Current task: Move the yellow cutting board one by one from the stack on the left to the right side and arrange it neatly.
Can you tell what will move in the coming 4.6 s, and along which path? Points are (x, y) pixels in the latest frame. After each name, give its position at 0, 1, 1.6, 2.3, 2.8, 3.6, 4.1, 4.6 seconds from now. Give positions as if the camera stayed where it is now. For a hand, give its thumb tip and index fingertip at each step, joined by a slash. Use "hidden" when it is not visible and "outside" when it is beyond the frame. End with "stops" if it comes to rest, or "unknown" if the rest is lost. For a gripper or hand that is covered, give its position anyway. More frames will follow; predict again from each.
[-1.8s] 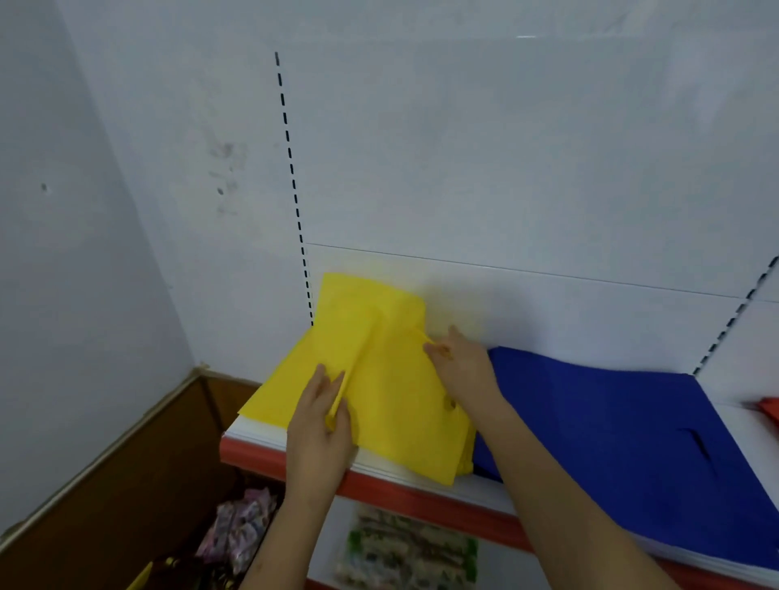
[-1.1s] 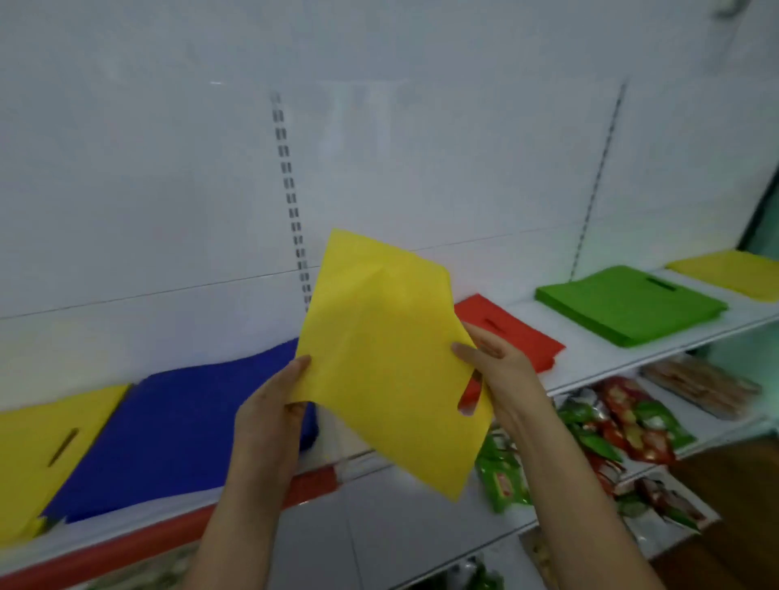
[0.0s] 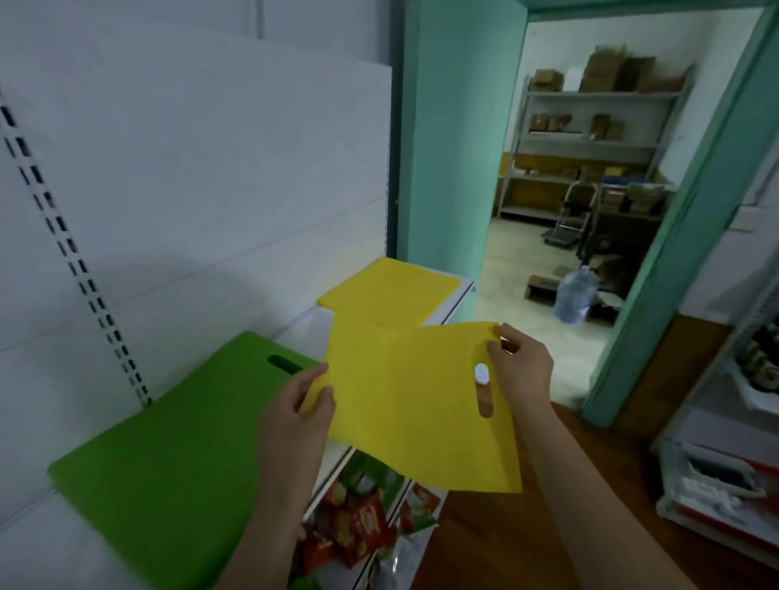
yellow flat bag with handle slot: (420, 399) (399, 299) (400, 280) stops
left hand: (332, 387)/(332, 362) (392, 323)/(369, 319) (376, 297)/(348, 294) outside unknown
right hand: (492, 342)/(492, 327) (393, 261)/(386, 258) (342, 242)/(340, 243) outside unknown

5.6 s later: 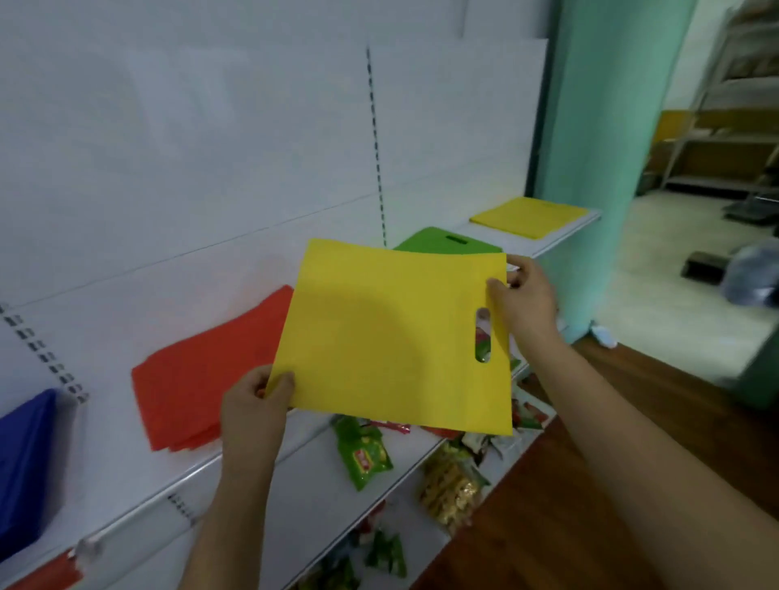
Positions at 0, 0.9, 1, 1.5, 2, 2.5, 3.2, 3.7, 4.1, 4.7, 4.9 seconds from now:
yellow flat bag with handle slot: (396, 337) (552, 231) (558, 226) (541, 214) (532, 223) (533, 218) (512, 218) stops
left hand: (288, 375)/(295, 371) (497, 233)/(498, 237) (509, 228)/(510, 233) (524, 223)/(518, 237) (520, 222)/(498, 222) (520, 213)/(504, 211) (506, 232)/(472, 234) (437, 335)/(380, 346) (246, 409)/(174, 420) outside outside
right hand: (493, 276)/(503, 258) (619, 204)/(618, 204) (619, 198)/(616, 198) (558, 181)/(553, 183) (542, 199)/(548, 203) (535, 188)/(533, 184) (465, 172)/(441, 164) (356, 243)/(320, 224) (149, 303)/(131, 278) outside outside

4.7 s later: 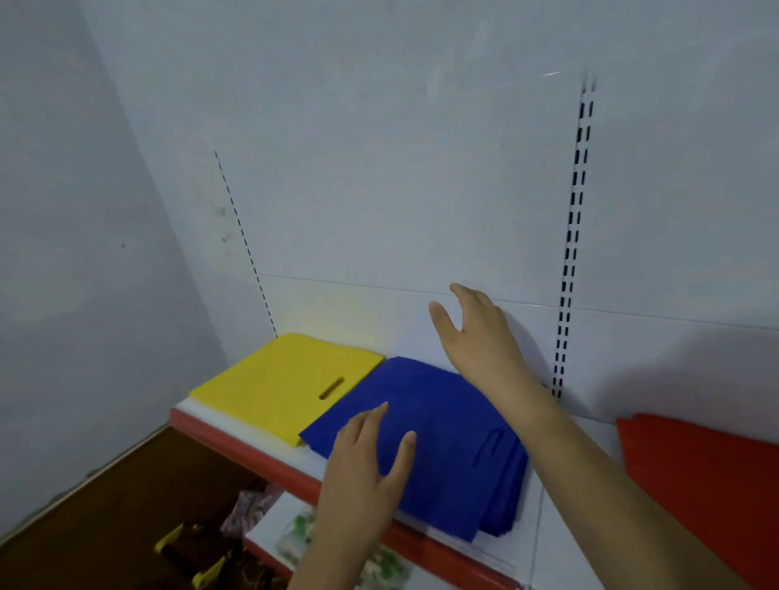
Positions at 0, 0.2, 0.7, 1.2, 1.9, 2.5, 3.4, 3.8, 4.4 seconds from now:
yellow flat bag with handle slot: (286, 383) (286, 383) (286, 383) (277, 379) (274, 412) hidden hidden hidden hidden
left hand: (414, 430)/(389, 393) (334, 406)/(329, 378) (238, 370)/(247, 362) (245, 380)/(256, 383) (233, 387)/(248, 373) outside unknown
right hand: (434, 302)/(453, 281) (374, 308)/(398, 291) (311, 329)/(343, 317) (317, 363)/(334, 356) (374, 441)/(395, 427) unknown

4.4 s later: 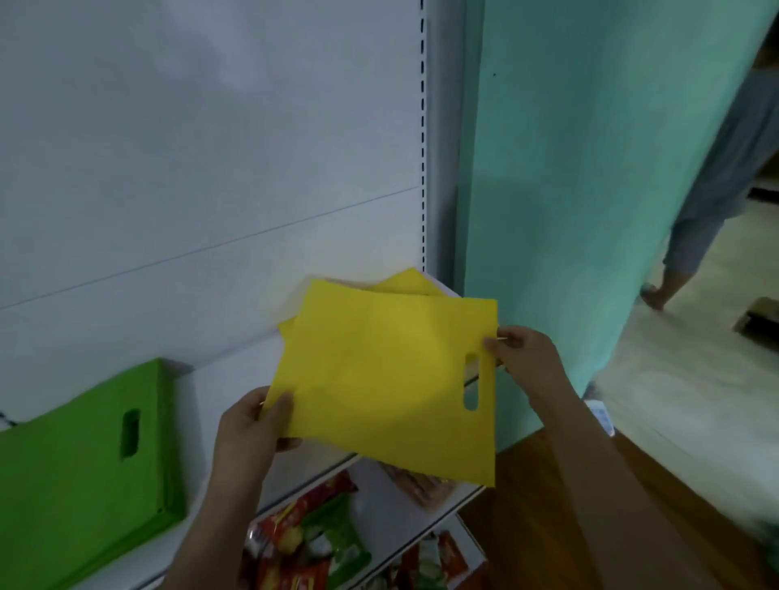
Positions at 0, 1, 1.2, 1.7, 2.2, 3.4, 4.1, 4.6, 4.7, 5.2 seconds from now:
yellow flat bag with handle slot: (389, 377) (387, 347) (383, 349) (354, 335) stops
left hand: (287, 391)/(294, 395) (323, 359)/(305, 351) (327, 351)/(306, 341) (131, 554)/(74, 531) unknown
right hand: (484, 338)/(485, 335) (431, 282)/(434, 293) (415, 273)/(417, 262) (106, 371)/(112, 336) unknown

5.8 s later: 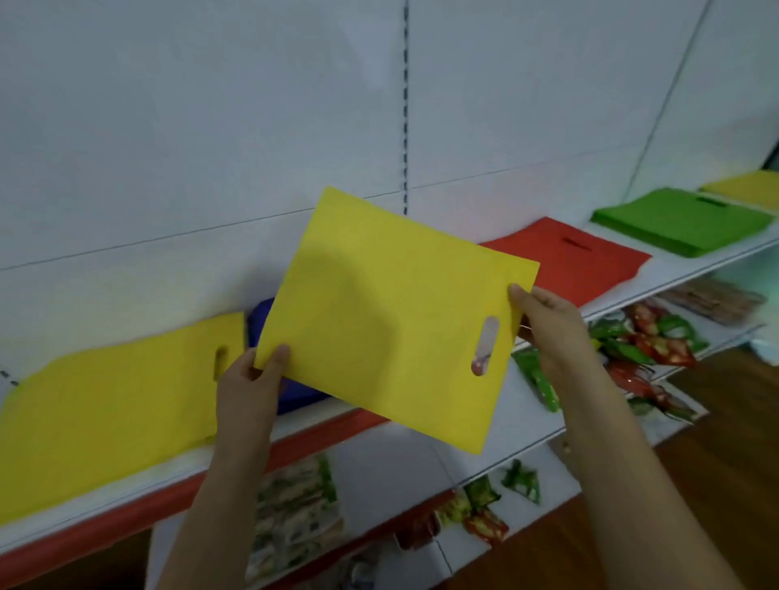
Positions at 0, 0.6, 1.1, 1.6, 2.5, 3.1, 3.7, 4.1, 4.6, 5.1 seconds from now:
yellow flat bag with handle slot: (396, 319) outside outside outside (775, 202) (767, 207) outside stops
left hand: (285, 343)/(289, 360) (720, 323)/(728, 331) outside outside outside/(761, 197) outside/(755, 187) outside outside (766, 260)/(726, 249) (494, 262)/(440, 257)
right hand: (512, 286)/(501, 293) outside outside outside outside outside outside/(767, 122) outside (691, 180)/(648, 171) (441, 181)/(417, 175)

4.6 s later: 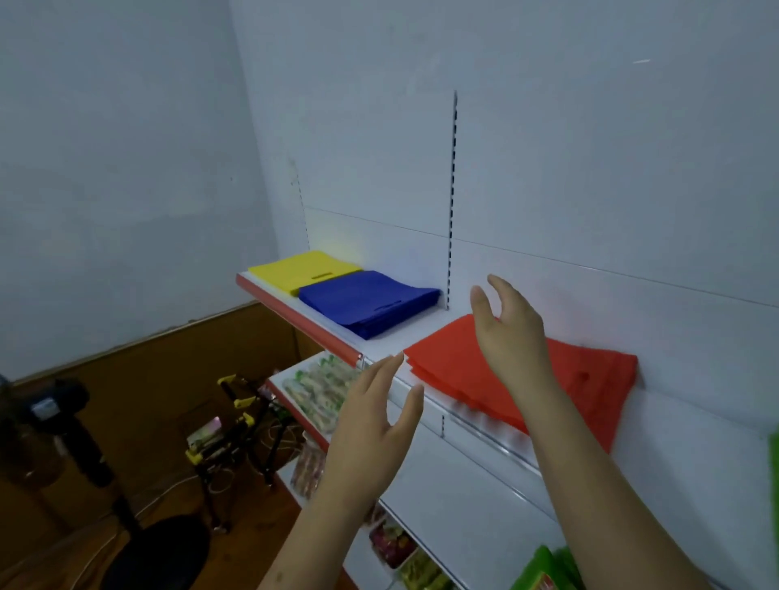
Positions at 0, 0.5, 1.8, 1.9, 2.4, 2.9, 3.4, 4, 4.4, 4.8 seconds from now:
yellow flat bag with handle slot: (303, 270) (303, 270) (296, 269) (297, 269) (277, 236) (291, 284) (319, 394) outside hidden hidden
left hand: (423, 381)/(406, 342) (349, 267)/(347, 255) (278, 263)/(280, 260) (276, 262)/(282, 263) (261, 240)/(265, 226) (277, 271)/(284, 265) (308, 335)/(304, 346) (464, 530)/(445, 554) outside unknown
right hand: (476, 286)/(488, 270) (386, 219)/(401, 216) (326, 266)/(352, 263) (327, 266)/(347, 262) (295, 231)/(328, 235) (303, 283)/(314, 286) (296, 471)/(305, 458) unknown

